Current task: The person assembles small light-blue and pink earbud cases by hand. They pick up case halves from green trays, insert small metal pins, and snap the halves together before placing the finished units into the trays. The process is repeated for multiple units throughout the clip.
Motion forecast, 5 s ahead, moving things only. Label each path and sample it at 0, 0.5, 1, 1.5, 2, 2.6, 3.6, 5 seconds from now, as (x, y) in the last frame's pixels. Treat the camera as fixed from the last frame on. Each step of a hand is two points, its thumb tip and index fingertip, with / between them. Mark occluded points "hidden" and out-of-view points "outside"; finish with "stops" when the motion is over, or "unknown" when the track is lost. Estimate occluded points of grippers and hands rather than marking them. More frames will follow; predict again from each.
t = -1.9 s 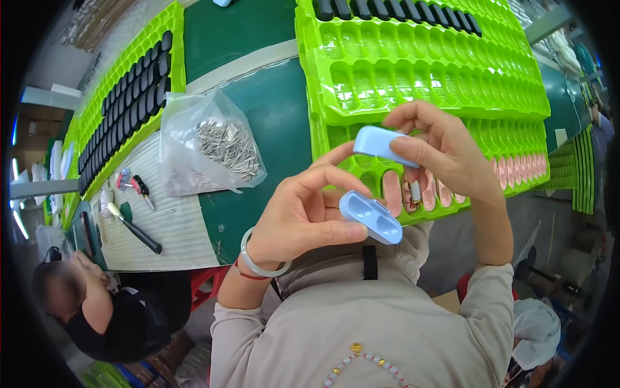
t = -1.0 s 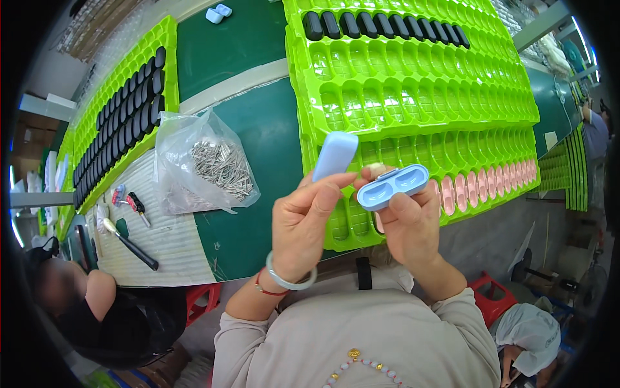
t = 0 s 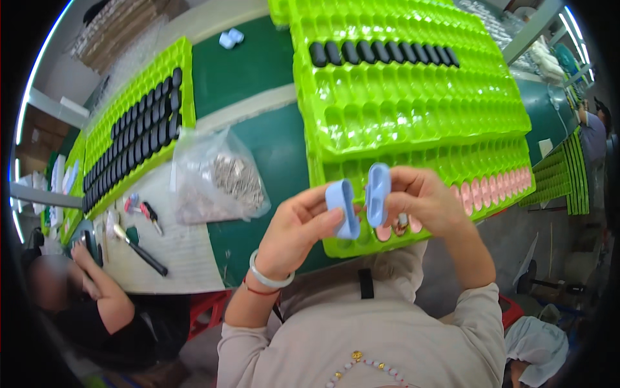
light-blue earbud case lid: (378, 194) (364, 209) (358, 211) (355, 211) (357, 212) (357, 212) (358, 214) (294, 167)
light-blue earbud case body: (342, 209) (340, 213) (340, 214) (337, 214) (338, 214) (335, 214) (342, 215) (278, 188)
left hand: (343, 215)/(347, 189) (344, 224)/(342, 189) (348, 222)/(346, 192) (344, 221)/(344, 196) (345, 216)/(348, 198) (336, 215)/(345, 199) (344, 226)/(344, 198) (292, 182)/(295, 157)
right hand: (384, 201)/(370, 192) (369, 218)/(365, 211) (360, 221)/(365, 212) (355, 220)/(361, 213) (359, 219)/(365, 215) (358, 216)/(364, 218) (356, 228)/(367, 217) (336, 195)/(330, 183)

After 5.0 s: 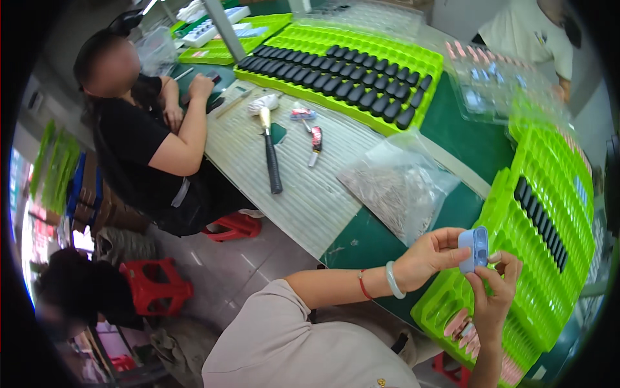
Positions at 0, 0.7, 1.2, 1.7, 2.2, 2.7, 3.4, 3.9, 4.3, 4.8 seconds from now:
light-blue earbud case lid: (480, 247) (450, 119) (453, 103) (461, 105) (454, 106) stops
light-blue earbud case body: (467, 250) (442, 121) (445, 102) (455, 104) (449, 102) stops
green tray with one row of black cases: (538, 242) (538, 242) (538, 242) (538, 242) (538, 242) (537, 250) (536, 251) (505, 373) hidden (544, 364)
left hand: (467, 252)/(472, 237) (471, 270)/(474, 267) (470, 294)/(473, 293) (469, 299)/(472, 297) (457, 273)/(470, 249) (506, 205)/(492, 189) (493, 189)/(495, 168) (529, 306)/(543, 283) unknown
right hand: (470, 281)/(477, 273) (450, 134)/(454, 129) (449, 110)/(453, 109) (458, 113)/(460, 112) (472, 141)/(480, 134) (551, 340)/(551, 346) (558, 339)/(558, 336) unknown

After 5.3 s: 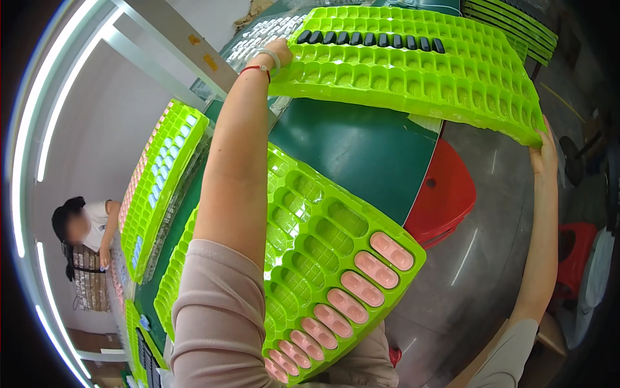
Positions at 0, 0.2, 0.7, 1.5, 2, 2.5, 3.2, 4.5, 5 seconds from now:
green tray with one row of black cases: (407, 63) (408, 59) (415, 61) (374, 43) (333, 68) stops
green tray with pink and blue case halves: (158, 182) (158, 182) (158, 182) (158, 182) (163, 185) (168, 180) (159, 177) (122, 101) (179, 343)
light-blue earbud case lid: (129, 275) (129, 275) (129, 275) (129, 275) (137, 272) (139, 261) (121, 248) hidden outside
light-blue earbud case body: (135, 227) (135, 227) (135, 227) (135, 227) (156, 205) (167, 190) (160, 183) hidden (214, 379)
left hand: (287, 53)/(283, 48) (296, 57)/(283, 53) (285, 241)/(284, 193) (154, 363)/(153, 350) (137, 263)/(146, 263) (130, 260)/(144, 262) (104, 254)/(107, 249) unknown
right hand: (537, 126)/(538, 113) (532, 125)/(534, 113) (500, 115)/(506, 102) (487, 89)/(500, 83) (196, 146)/(223, 134) (220, 106)/(234, 104) (214, 83)/(214, 80) (102, 31)/(120, 14) (389, 182)/(373, 153)

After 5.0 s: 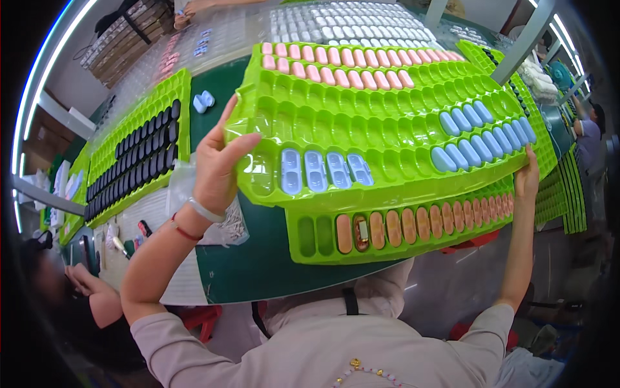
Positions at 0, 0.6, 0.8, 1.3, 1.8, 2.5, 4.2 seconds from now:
green tray with pink and blue case halves: (383, 118) (383, 126) (380, 136) stops
light-blue earbud case lid: (291, 172) (309, 193) (309, 194) (309, 193) (332, 221) (348, 245) (339, 273)
left hand: (255, 137)/(243, 100) (279, 172)/(270, 164) (290, 191)/(278, 179) (302, 196)/(292, 196) (322, 225)/(315, 217) (336, 259)/(341, 228) (337, 279)/(342, 263)
right hand: (530, 149)/(525, 140) (514, 167)/(508, 164) (518, 175)/(518, 174) (407, 232)/(409, 218) (334, 226)/(318, 215) (349, 252)/(337, 235) (363, 271)/(361, 259)

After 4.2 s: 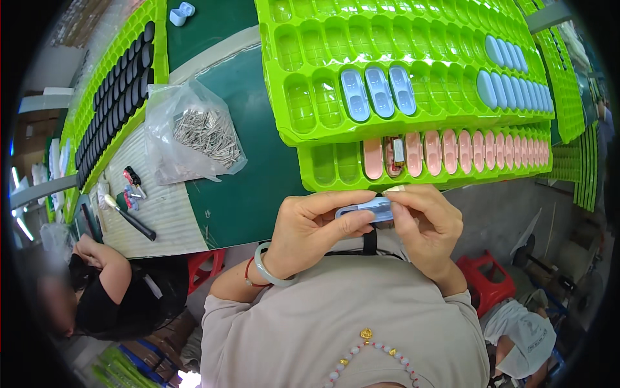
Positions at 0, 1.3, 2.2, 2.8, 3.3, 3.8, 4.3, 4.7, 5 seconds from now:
light-blue earbud case lid: (366, 210) (370, 234) (371, 219) (365, 225) (368, 223) (365, 222) (384, 205) (399, 209) (398, 210)
left hand: (362, 219)/(369, 196) (371, 231)/(379, 219) (374, 225)/(381, 195) (363, 219)/(368, 212) (375, 226)/(373, 211) (374, 228)/(372, 213) (365, 206)/(385, 187) (372, 212)/(391, 192) (373, 213)/(390, 193)
right hand: (396, 208)/(395, 192) (394, 232)/(392, 223) (395, 228)/(397, 215) (386, 231)/(388, 220) (392, 223)/(396, 212) (387, 224)/(391, 213) (391, 228)/(396, 188) (405, 217)/(401, 185) (405, 216)/(401, 185)

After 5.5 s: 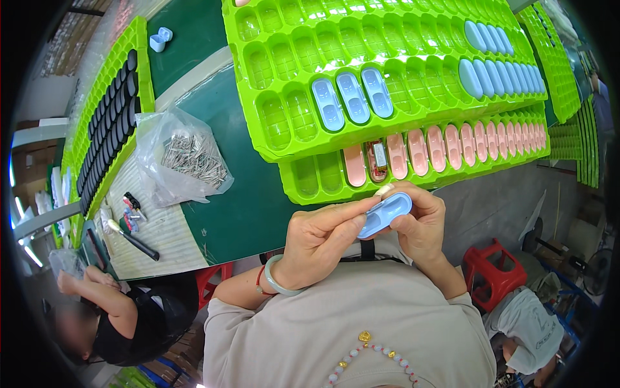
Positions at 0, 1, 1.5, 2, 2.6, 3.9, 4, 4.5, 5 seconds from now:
light-blue earbud case lid: (384, 215) (477, 160) (475, 178) (359, 203) (362, 202) (373, 206) (374, 206) (367, 207) (372, 222)
light-blue earbud case body: (470, 79) (475, 81) (451, 98) (319, 203) (328, 209) (348, 209) (344, 207) (350, 210) (349, 224)
left hand: (359, 221)/(373, 199) (456, 93)/(485, 88) (459, 95)/(475, 77) (322, 231)/(310, 159) (323, 227)/(325, 180) (352, 223)/(352, 186) (349, 221)/(350, 184) (357, 227)/(353, 193) (342, 229)/(354, 197)
right hand: (388, 222)/(387, 191) (493, 168)/(480, 135) (498, 170)/(471, 153) (370, 208)/(354, 181) (372, 203)/(352, 176) (379, 216)/(371, 198) (381, 214)/(373, 196) (369, 219)/(365, 199) (378, 221)/(368, 208)

